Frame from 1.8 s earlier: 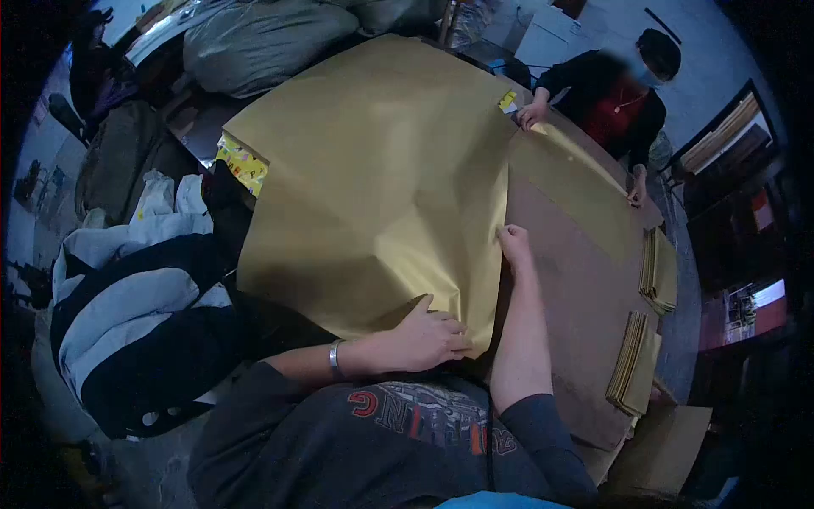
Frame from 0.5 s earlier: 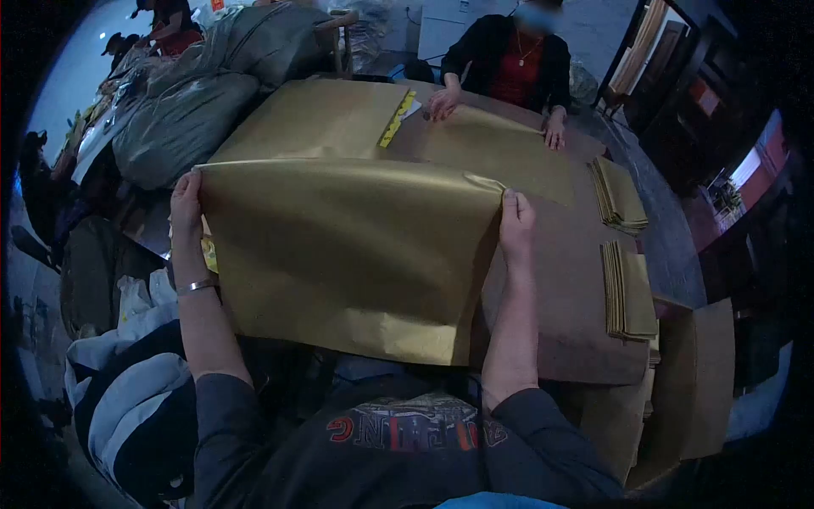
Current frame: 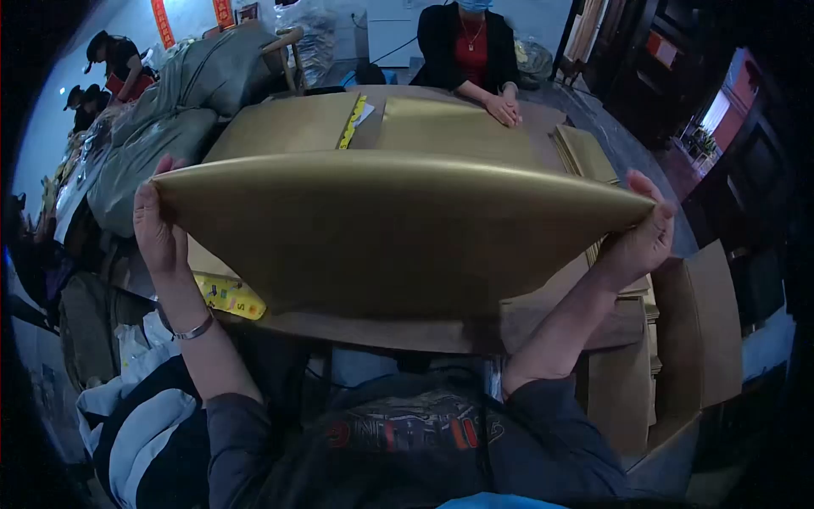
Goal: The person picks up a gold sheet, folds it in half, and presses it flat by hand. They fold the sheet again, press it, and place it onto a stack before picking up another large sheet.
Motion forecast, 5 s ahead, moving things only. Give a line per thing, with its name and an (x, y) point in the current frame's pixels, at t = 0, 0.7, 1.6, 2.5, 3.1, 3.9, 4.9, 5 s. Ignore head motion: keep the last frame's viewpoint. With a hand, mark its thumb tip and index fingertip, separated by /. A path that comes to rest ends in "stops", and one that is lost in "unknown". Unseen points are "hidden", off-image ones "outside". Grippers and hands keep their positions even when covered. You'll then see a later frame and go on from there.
gold paper sheet: (394, 229) (442, 276) (432, 284) (451, 285) (455, 261) (462, 265) (470, 262) (473, 261)
left hand: (144, 188)/(157, 171) (344, 171)/(348, 182) (364, 214)/(352, 216) (364, 210)/(356, 205) (378, 168)/(374, 166) (360, 208)/(348, 194) stops
right hand: (677, 206)/(644, 177) (598, 182)/(601, 199) (557, 236)/(561, 252) (560, 224)/(567, 238) (555, 195)/(560, 203) (555, 233)/(560, 239) (587, 288)/(587, 283) (588, 290)/(587, 285)

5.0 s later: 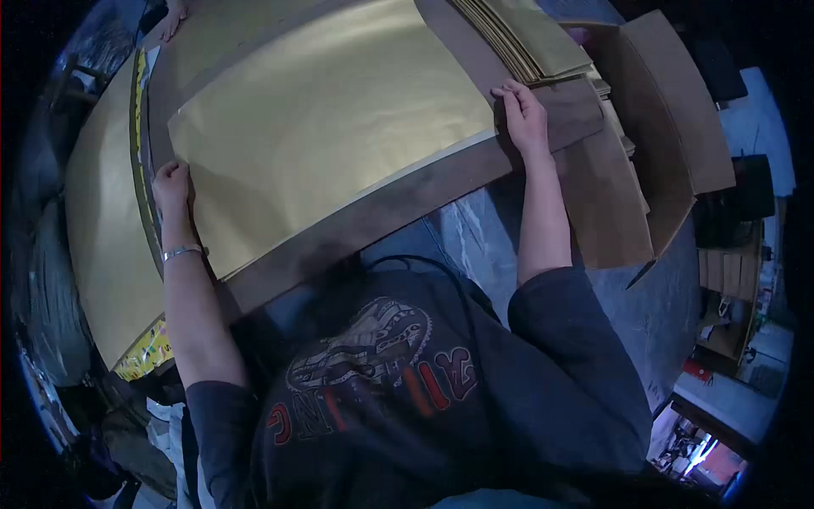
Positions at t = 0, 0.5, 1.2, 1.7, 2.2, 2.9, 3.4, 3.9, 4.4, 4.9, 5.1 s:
gold paper sheet: (328, 127) (330, 129) (331, 129) (331, 129) (331, 126) (305, 130) (293, 138) (293, 139) (301, 142) (297, 140) (292, 143)
left hand: (184, 164)/(174, 163) (183, 164)/(174, 166) (180, 164)/(171, 164) (181, 162)/(172, 164) (182, 163)/(172, 163) (186, 167)/(174, 168) (193, 190)/(178, 184) (194, 192)/(185, 184) stops
right hand: (506, 92)/(503, 85) (510, 112)/(509, 100) (511, 111)/(509, 100) (512, 111)/(509, 99) (511, 111)/(509, 100) (502, 113)/(505, 98) (503, 113)/(507, 97) (505, 112)/(508, 98) (504, 112)/(506, 97) (483, 109)/(482, 94) (382, 129)/(374, 112)

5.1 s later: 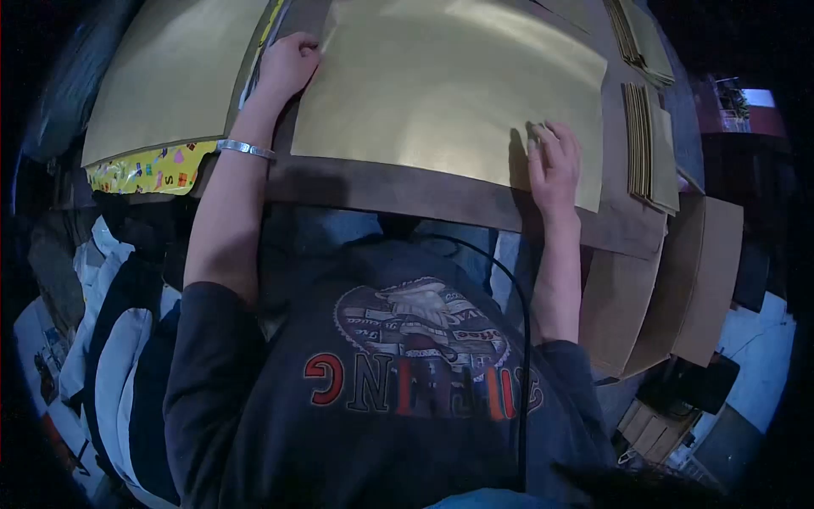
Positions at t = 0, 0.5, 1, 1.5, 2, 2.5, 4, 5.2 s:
gold paper sheet: (454, 92) (481, 102) (479, 99) (459, 90) (456, 86) (468, 82) (470, 67) (454, 77)
left hand: (313, 51)/(311, 42) (311, 49)/(308, 39) (308, 49)/(306, 40) (317, 52)/(312, 40) (310, 60)/(311, 55) (401, 117)/(403, 78) (404, 123)/(408, 90) (459, 8)/outside
right hand: (532, 144)/(537, 127) (491, 139)/(495, 123) (486, 138)/(491, 122) (484, 137)/(485, 116) (482, 135)/(485, 116) (463, 100)/(472, 76) unknown

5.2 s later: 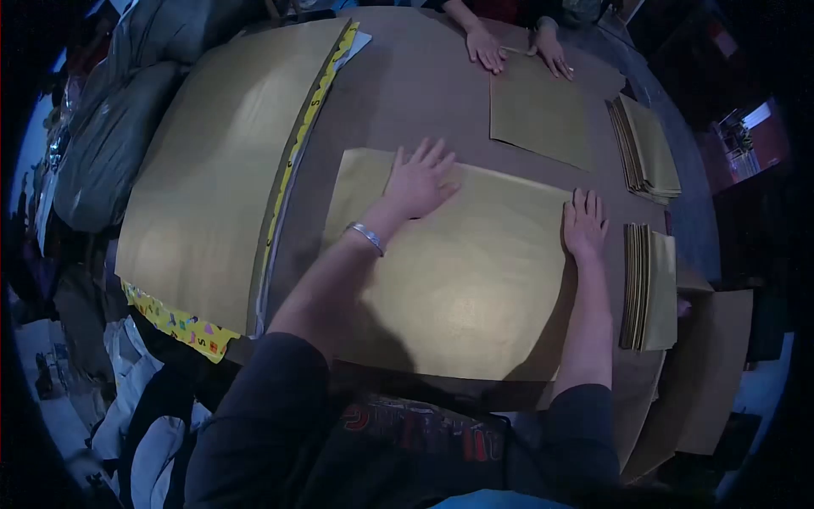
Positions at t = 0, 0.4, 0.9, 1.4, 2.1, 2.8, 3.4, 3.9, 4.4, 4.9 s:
gold paper sheet: (452, 261) (459, 266) (467, 268) (477, 281) (448, 387) (487, 341) (505, 329) (502, 321) (499, 317) (484, 334)
left hand: (455, 188)/(450, 154) (382, 165)/(376, 137) (357, 155)/(341, 156) (334, 261)/(337, 261) (297, 300)/(303, 271) (351, 344)/(350, 334) (387, 351)/(385, 325) (391, 342)/(389, 316) (386, 336)/(384, 311) (377, 376)/(378, 353)

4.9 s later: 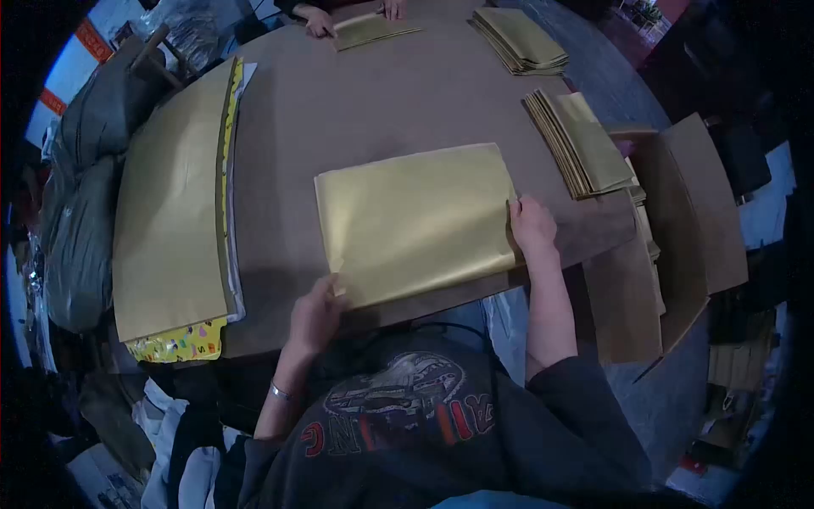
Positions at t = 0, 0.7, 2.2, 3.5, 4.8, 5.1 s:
left hand: (342, 298)/(336, 279) (342, 299)/(335, 279) (354, 224)/(336, 195) (352, 219)/(318, 182) (367, 218)/(357, 193) (368, 216)/(348, 183)

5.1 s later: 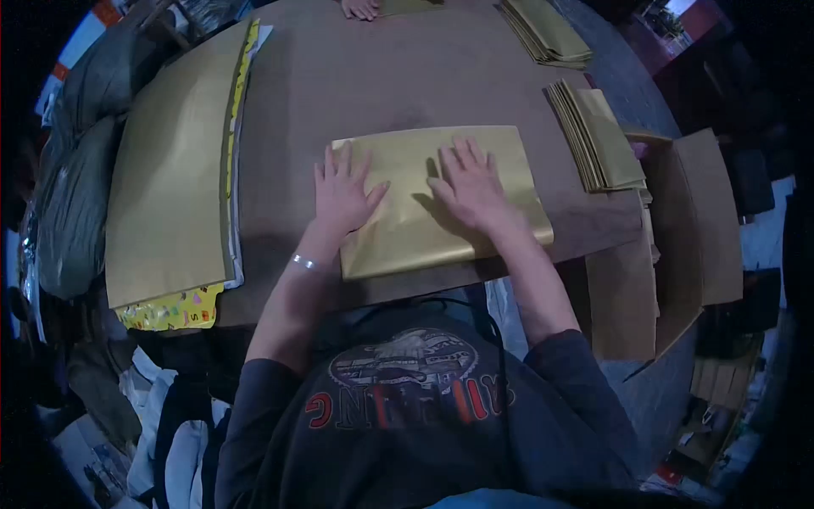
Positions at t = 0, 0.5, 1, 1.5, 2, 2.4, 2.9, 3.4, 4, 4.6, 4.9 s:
gold paper sheet: (435, 199) (444, 201) (446, 197) (431, 200) (431, 203) (435, 202) (430, 200) (431, 200) (427, 199) (432, 216) (415, 225)
left hand: (384, 186)/(366, 150) (375, 183)/(358, 152) (386, 202)/(386, 178) (381, 251)/(363, 214) (370, 248)/(358, 215) (413, 266)/(411, 233) (386, 310)/(380, 268) (356, 310)/(349, 278) (353, 280)/(359, 265) (333, 235)/(342, 219) (318, 293)/(325, 286)
right hand: (432, 181)/(446, 146) (422, 264)/(423, 229) (473, 248)/(475, 216) (459, 246)/(469, 210) (429, 287)/(436, 242) (509, 257)/(528, 223) (512, 254)/(529, 222) (401, 268)/(399, 232) (476, 150)/(498, 128) (456, 275)/(435, 259) (489, 261)/(476, 247)

